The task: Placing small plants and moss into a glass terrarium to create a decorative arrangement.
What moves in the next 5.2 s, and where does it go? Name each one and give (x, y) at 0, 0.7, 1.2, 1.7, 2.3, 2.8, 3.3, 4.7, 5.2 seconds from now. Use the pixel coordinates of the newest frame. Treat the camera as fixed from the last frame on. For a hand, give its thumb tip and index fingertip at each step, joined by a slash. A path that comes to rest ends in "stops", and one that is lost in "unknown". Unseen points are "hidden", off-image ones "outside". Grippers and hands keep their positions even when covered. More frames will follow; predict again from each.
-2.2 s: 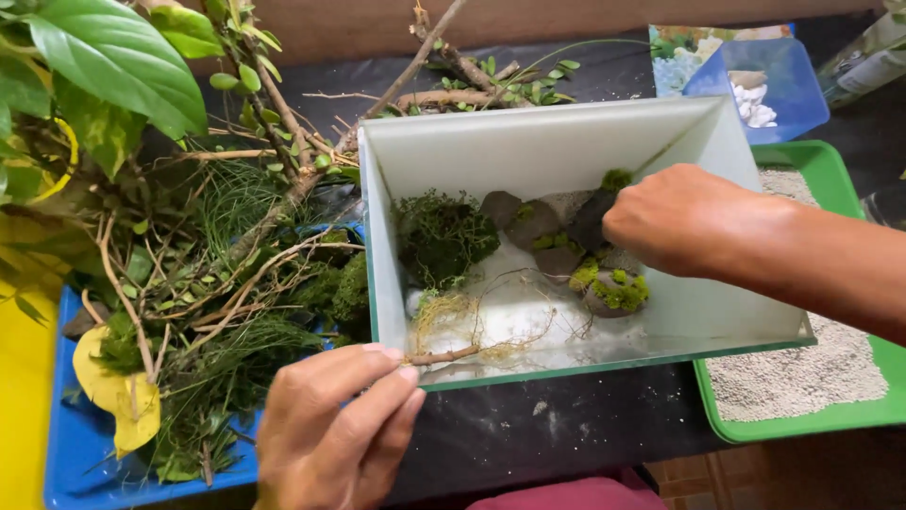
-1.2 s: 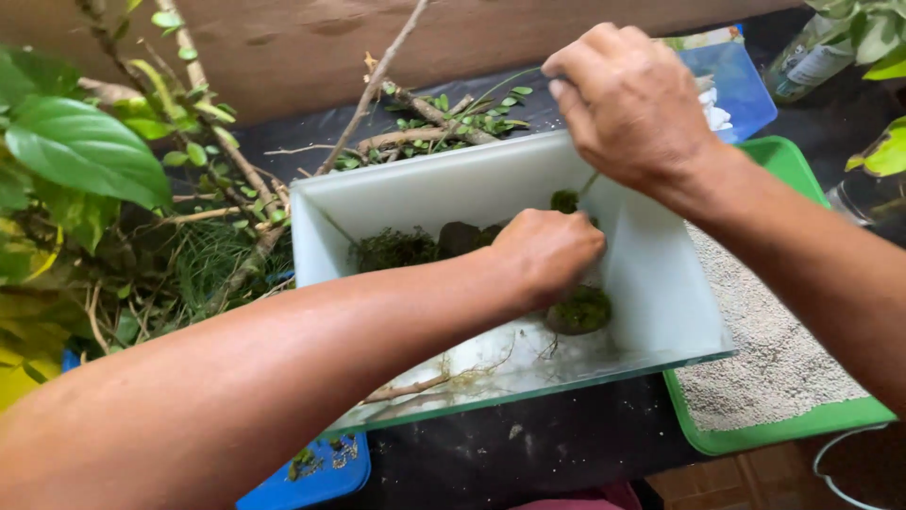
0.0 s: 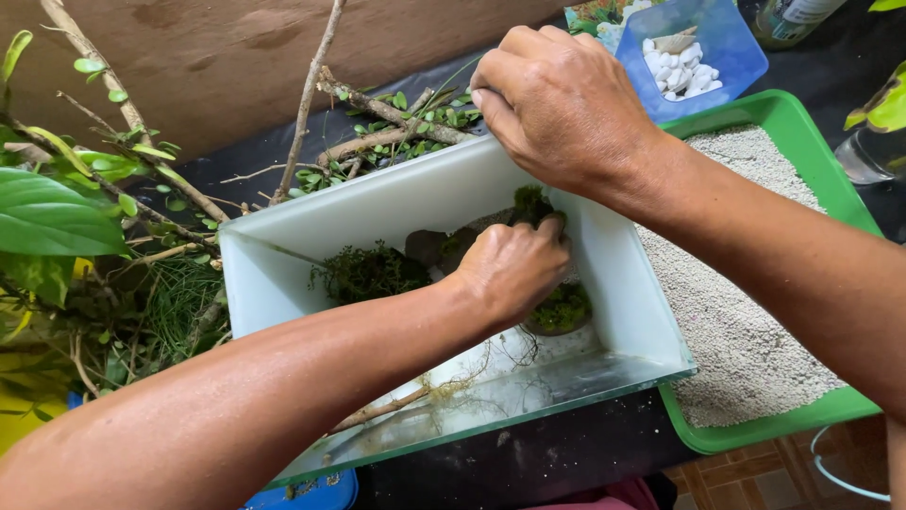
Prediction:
left hand: (529, 260)/(544, 257) (534, 258)/(544, 258) (542, 254)/(545, 257) (548, 255)/(533, 262) (550, 262)/(532, 264) (532, 236)/(537, 244) (500, 240)/(524, 243) (295, 446)/(300, 429) (302, 446)/(300, 440)
right hand: (481, 92)/(494, 94) (481, 91)/(494, 95) (483, 92)/(497, 93) (483, 90)/(499, 96) (483, 93)/(496, 95) (485, 95)/(500, 96) (485, 93)/(505, 98) (460, 337)/(459, 305) (469, 296)/(468, 262)

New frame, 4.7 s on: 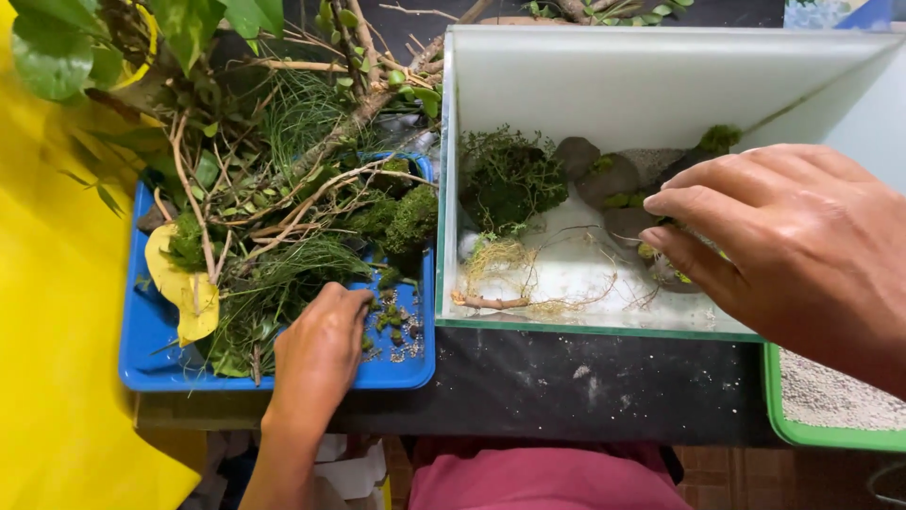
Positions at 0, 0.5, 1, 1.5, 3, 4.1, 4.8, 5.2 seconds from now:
left hand: (360, 312)/(366, 297) (367, 314)/(364, 308) (360, 316)/(354, 312) (607, 241)/(624, 238) (696, 188)/(665, 198) (695, 181)/(689, 196) (706, 183)/(694, 197) (703, 181)/(698, 196)
right hand: (651, 239)/(657, 207) (708, 192)/(716, 156) (765, 145)/(773, 118) (852, 94)/(855, 72) outside outside outside outside

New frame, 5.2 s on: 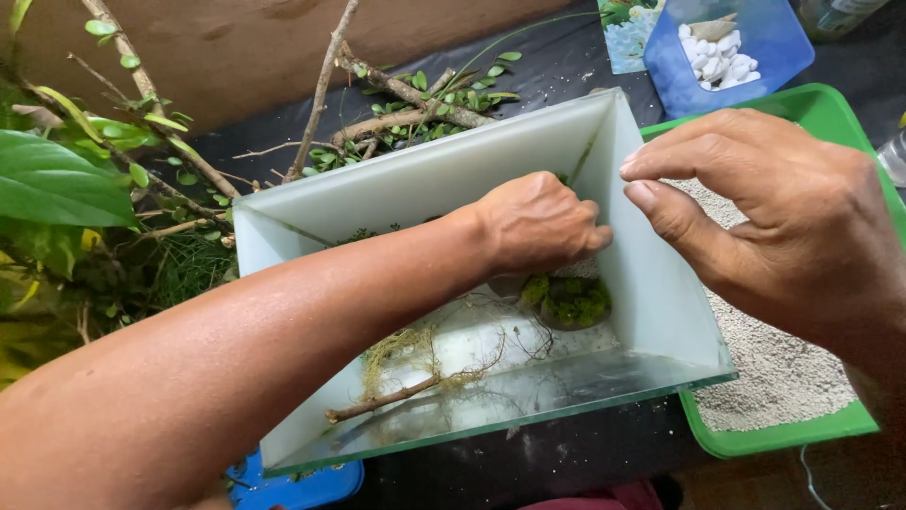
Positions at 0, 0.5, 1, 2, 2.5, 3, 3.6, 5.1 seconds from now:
left hand: (571, 224)/(573, 237) (571, 239)/(561, 255) (573, 249)/(574, 259) (560, 240)/(558, 238) (560, 236)/(559, 248) (561, 240)/(558, 247) (561, 233)/(560, 247) (363, 426)/(353, 405)
right hand: (635, 179)/(636, 174) (636, 178)/(634, 172) (634, 180)/(635, 176) (633, 179)/(631, 177) (631, 185)/(631, 181) (631, 183)/(631, 179) (632, 183)/(630, 181) (625, 290)/(609, 243)

